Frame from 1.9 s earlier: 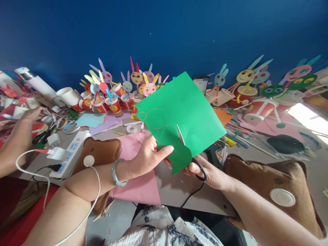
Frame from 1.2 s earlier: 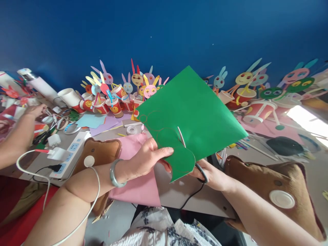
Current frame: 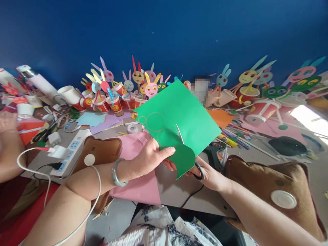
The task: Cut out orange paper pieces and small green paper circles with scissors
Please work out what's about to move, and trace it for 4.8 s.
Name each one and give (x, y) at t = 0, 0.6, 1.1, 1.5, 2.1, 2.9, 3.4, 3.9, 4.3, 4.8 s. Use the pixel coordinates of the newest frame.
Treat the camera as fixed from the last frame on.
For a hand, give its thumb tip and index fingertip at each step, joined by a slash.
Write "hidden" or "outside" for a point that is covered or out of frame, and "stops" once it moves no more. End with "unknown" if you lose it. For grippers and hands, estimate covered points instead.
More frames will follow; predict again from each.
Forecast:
large green paper sheet: (179, 122) (181, 120) (184, 119) (185, 121) (186, 122) (185, 120) (187, 120) (186, 123) (180, 122) (174, 117)
left hand: (179, 148)/(176, 154) (181, 149)/(177, 157) (182, 150)/(177, 158) (182, 151)/(178, 156) (171, 137)/(166, 148) (172, 139)/(158, 150) (171, 139)/(155, 146) (168, 136)/(168, 137) (169, 137)/(158, 141) (164, 132)/(159, 136)
right hand: (180, 165)/(188, 171) (180, 164)/(180, 169) (182, 164)/(171, 163) (184, 163)/(172, 163) (183, 165)/(172, 161) (182, 165)/(193, 170) (182, 164)/(196, 169) (182, 164)/(187, 170) (181, 165)/(178, 164) (188, 165)/(190, 176)

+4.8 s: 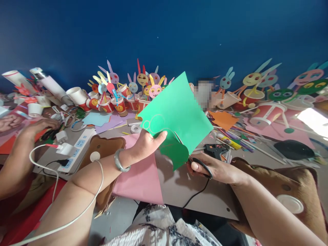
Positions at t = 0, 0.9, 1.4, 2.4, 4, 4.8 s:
black-handled scissors: (191, 159) (196, 161) (217, 184) (196, 162) stops
large green paper sheet: (178, 118) (179, 115) (181, 119) (184, 126) (185, 125) (185, 124)
left hand: (168, 133)/(163, 136) (171, 138)/(160, 144) unknown
right hand: (191, 164)/(192, 176) (198, 173)/(196, 174) (250, 216)/(220, 189) (202, 170)/(203, 178) (202, 171)/(194, 174) (203, 170)/(184, 169)

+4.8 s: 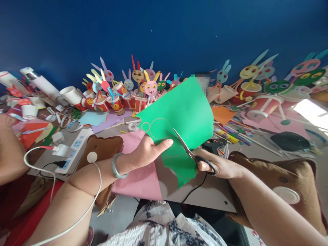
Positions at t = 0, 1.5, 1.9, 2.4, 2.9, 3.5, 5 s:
large green paper sheet: (181, 120) (182, 124) (181, 124) (183, 125) (183, 124) (183, 126) (190, 127)
left hand: (174, 140)/(169, 146) (175, 145)/(175, 145) (176, 143)/(173, 144) (176, 146)/(176, 145) (176, 146)/(177, 141) (179, 148)/(180, 142) (174, 140)/(154, 149)
right hand: (199, 165)/(182, 165) (196, 165)/(168, 157) (195, 162)/(179, 172) (192, 162)/(171, 166) (189, 162)/(169, 157) (189, 161)/(168, 156) (190, 163)/(171, 158)

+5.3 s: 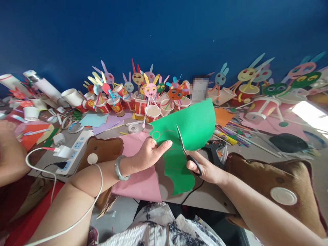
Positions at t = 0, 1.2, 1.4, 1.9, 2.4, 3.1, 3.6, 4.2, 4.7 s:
large green paper sheet: (188, 128) (190, 127) (191, 127) (196, 131) (197, 131) (198, 131) (201, 136) (202, 136) (203, 138)
left hand: (173, 142)/(152, 150) (173, 142)/(151, 150) (173, 142)/(151, 149) (174, 146)/(153, 151) (175, 145)/(153, 150) (172, 145)/(152, 148) (174, 148)/(154, 151) stops
right hand: (188, 163)/(169, 156) (189, 164)/(182, 166) (189, 164)/(187, 167) (190, 165)/(190, 166) (189, 164)/(191, 166) (191, 164)/(192, 167) (192, 168)/(191, 168) (195, 167)/(193, 170) (198, 170)/(198, 176)

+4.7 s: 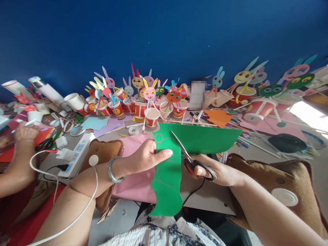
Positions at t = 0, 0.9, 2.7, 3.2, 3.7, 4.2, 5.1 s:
black-handled scissors: (190, 159) (192, 162) (195, 168) (195, 168) (194, 165) (191, 163) (186, 163)
large green paper sheet: (200, 139) (204, 143) (203, 151) (197, 154) (196, 151) (195, 148) (198, 149)
green paper strip with traced circles: hidden hidden (162, 192) (156, 197) (156, 191) (157, 187) (159, 185)
left hand: (173, 152)/(155, 154) (173, 156)/(155, 157) (176, 167)/(155, 165) (179, 169)/(151, 164) unknown
right hand: (196, 170)/(197, 176) (201, 174)/(198, 178) (209, 180)/(203, 186) (203, 185)/(203, 183) (202, 180)/(200, 177) (198, 176)/(199, 178) (187, 168)/(193, 181)

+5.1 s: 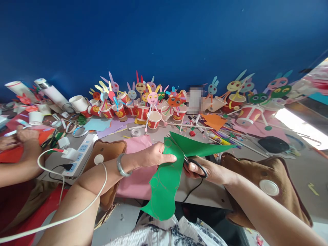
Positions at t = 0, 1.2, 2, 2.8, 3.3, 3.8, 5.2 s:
black-handled scissors: (188, 161) (232, 133) (195, 132) (201, 135) (194, 138) (181, 148) (182, 149)
large green paper sheet: (199, 147) (222, 143) (227, 140) stops
green paper strip with traced circles: (165, 180) (166, 160) (171, 156) (167, 144) (161, 139) (149, 137) (153, 142)
left hand: (183, 158)/(161, 155) (170, 144)/(160, 143) (173, 146)/(169, 143) (179, 149)/(182, 148) (175, 146)/(173, 155) (168, 135)/(170, 148) (173, 141)/(177, 154)
right hand: (189, 164)/(194, 177) (217, 134)/(225, 138) (182, 139)/(187, 144) (186, 138)/(190, 146) (178, 146)/(182, 154) (177, 158)/(174, 156) (182, 157)/(172, 155)

